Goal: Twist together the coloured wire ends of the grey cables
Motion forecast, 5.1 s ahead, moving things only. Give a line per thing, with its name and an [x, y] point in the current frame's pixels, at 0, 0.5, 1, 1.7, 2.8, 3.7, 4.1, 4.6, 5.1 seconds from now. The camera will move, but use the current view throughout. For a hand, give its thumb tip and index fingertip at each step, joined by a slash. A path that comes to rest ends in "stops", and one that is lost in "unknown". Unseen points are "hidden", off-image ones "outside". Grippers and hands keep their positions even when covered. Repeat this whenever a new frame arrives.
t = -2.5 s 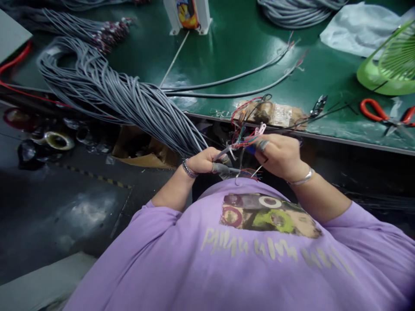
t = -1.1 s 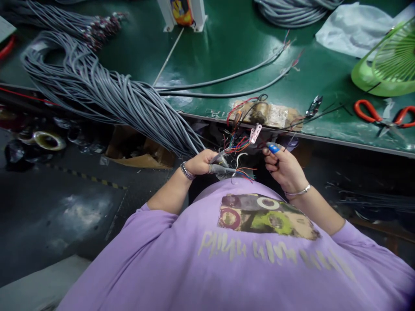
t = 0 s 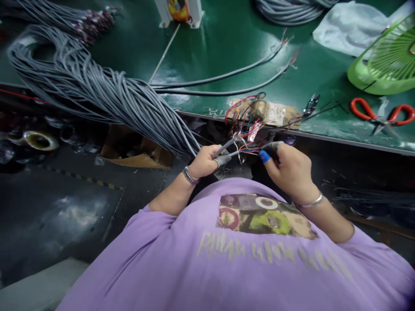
grey cable with coloured wire ends: [227, 151] [228, 152] [228, 151] [227, 149] [218, 148] [215, 149] [232, 158] [230, 144] [233, 139]
left hand: [233, 159]/[227, 160] [232, 161]/[224, 162] [232, 162]/[224, 162] [233, 158]/[225, 158] [225, 152]/[221, 151] [223, 155]/[221, 154] [236, 170]/[232, 168] [237, 150]/[234, 149] [241, 143]/[237, 146]
right hand: [262, 153]/[267, 155] [257, 152]/[264, 154] [254, 152]/[262, 154] [250, 157]/[258, 159] [236, 150]/[238, 156] [269, 141]/[265, 139] [245, 163]/[247, 155] [268, 124]/[260, 138] [261, 117]/[250, 135]

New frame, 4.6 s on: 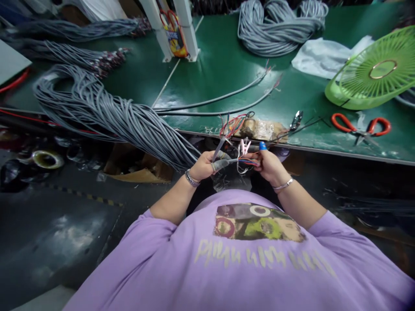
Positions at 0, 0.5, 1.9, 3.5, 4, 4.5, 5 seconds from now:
grey cable with coloured wire ends: [224, 158] [228, 154] [218, 175] [230, 163] [213, 164] [222, 170] [213, 168]
left hand: [230, 164]/[228, 163] [234, 157]/[231, 159] [220, 178]/[219, 183] [236, 173]/[231, 174] [221, 167]/[222, 173] [226, 179]/[225, 181] [225, 174]/[226, 173]
right hand: [257, 139]/[253, 152] [250, 133]/[243, 149] [259, 155]/[248, 163] unknown

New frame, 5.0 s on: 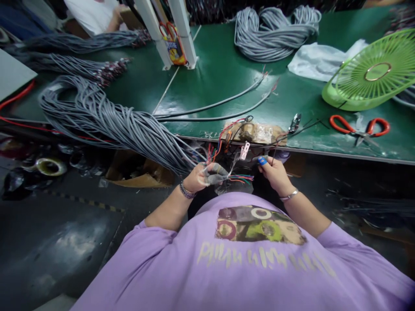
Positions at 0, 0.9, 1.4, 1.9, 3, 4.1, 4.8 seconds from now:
grey cable with coloured wire ends: [214, 173] [230, 159] [233, 161] [230, 164] [229, 164] [211, 172] [230, 175]
left hand: [226, 179]/[226, 178] [237, 161]/[235, 161] [240, 165]/[237, 166] [240, 171]/[238, 169] [238, 169]/[236, 166] [222, 176]/[225, 177] [237, 189]/[235, 180]
right hand: [258, 157]/[257, 167] [246, 140]/[248, 153] [249, 139]/[246, 152] [255, 139]/[248, 154] [253, 138]/[248, 154] [248, 151]/[247, 160] [231, 180]/[232, 174]

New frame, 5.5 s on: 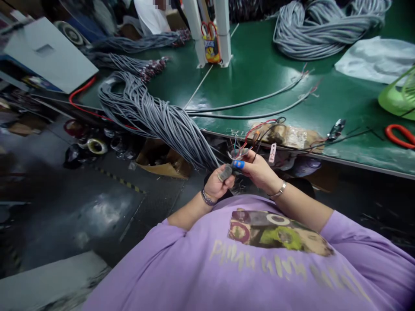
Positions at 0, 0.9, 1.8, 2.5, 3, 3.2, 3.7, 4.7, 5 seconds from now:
grey cable with coloured wire ends: [230, 164] [219, 162] [234, 170] [241, 169] [252, 167] [234, 154] [244, 167] [254, 176] [257, 179]
left hand: [234, 170]/[229, 174] [220, 158]/[224, 170] [232, 169]/[234, 178] [239, 171]/[241, 175] [253, 168]/[249, 168] [240, 155]/[236, 160] [251, 172]/[246, 171] [254, 180]/[255, 175] [257, 184]/[258, 180]
right hand: [234, 164]/[237, 157] [234, 175]/[242, 177] [240, 168]/[246, 171] [246, 181]/[247, 179] [259, 167]/[262, 168] [245, 191]/[247, 191] [251, 167]/[257, 170] [279, 168]/[281, 176] [269, 177]/[276, 184]

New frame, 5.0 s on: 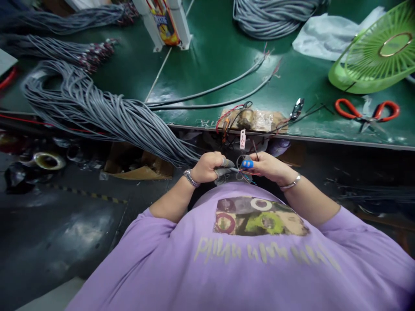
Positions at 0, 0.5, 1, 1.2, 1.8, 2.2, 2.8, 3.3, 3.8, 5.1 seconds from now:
grey cable with coloured wire ends: [231, 168] [233, 169] [232, 150] [234, 149] [235, 150] [235, 154] [228, 171] [234, 165] [235, 158] [233, 158]
left hand: [232, 173]/[233, 169] [232, 173]/[234, 170] [233, 155]/[233, 150] [234, 154]/[234, 150] [237, 155]/[236, 152] [235, 159]/[235, 157] [228, 175]/[229, 172] [229, 169]/[233, 164] [231, 162]/[231, 158] [230, 159]/[228, 161]
right hand: [241, 165]/[250, 170] [249, 152]/[253, 153] [245, 133]/[246, 147] [248, 129]/[248, 143] [247, 121]/[243, 140] [255, 125]/[246, 145] [253, 140]/[250, 152] [248, 169]/[246, 162] [248, 167]/[250, 171] [250, 137]/[246, 151]

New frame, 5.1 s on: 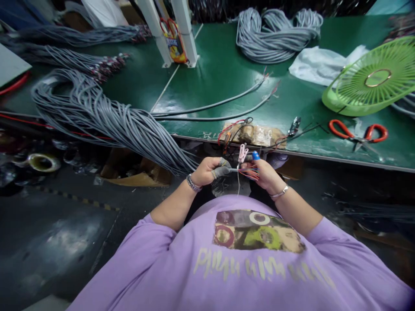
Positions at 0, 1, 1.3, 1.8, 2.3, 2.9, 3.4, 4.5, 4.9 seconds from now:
grey cable with coloured wire ends: [233, 170] [237, 167] [236, 174] [231, 176] [235, 165] [237, 166] [223, 178] hidden hidden
grey cable with coloured wire ends: [220, 119] [220, 119] [220, 119] [220, 119] [220, 119] [220, 119] [220, 119] [231, 115] [253, 176]
left hand: [231, 172]/[228, 173] [236, 168]/[231, 172] [234, 175]/[230, 178] [228, 178]/[226, 179] [233, 167]/[229, 169] [237, 168]/[232, 171] [224, 181]/[220, 182] [222, 123]/[222, 118] [247, 174]/[242, 172]
right hand: [251, 151]/[246, 164] [250, 139]/[241, 154] [251, 142]/[242, 157] [254, 142]/[241, 158] [247, 140]/[240, 155] [253, 139]/[243, 155] [252, 147]/[249, 162] [285, 130]/[281, 132] [288, 131]/[287, 133]

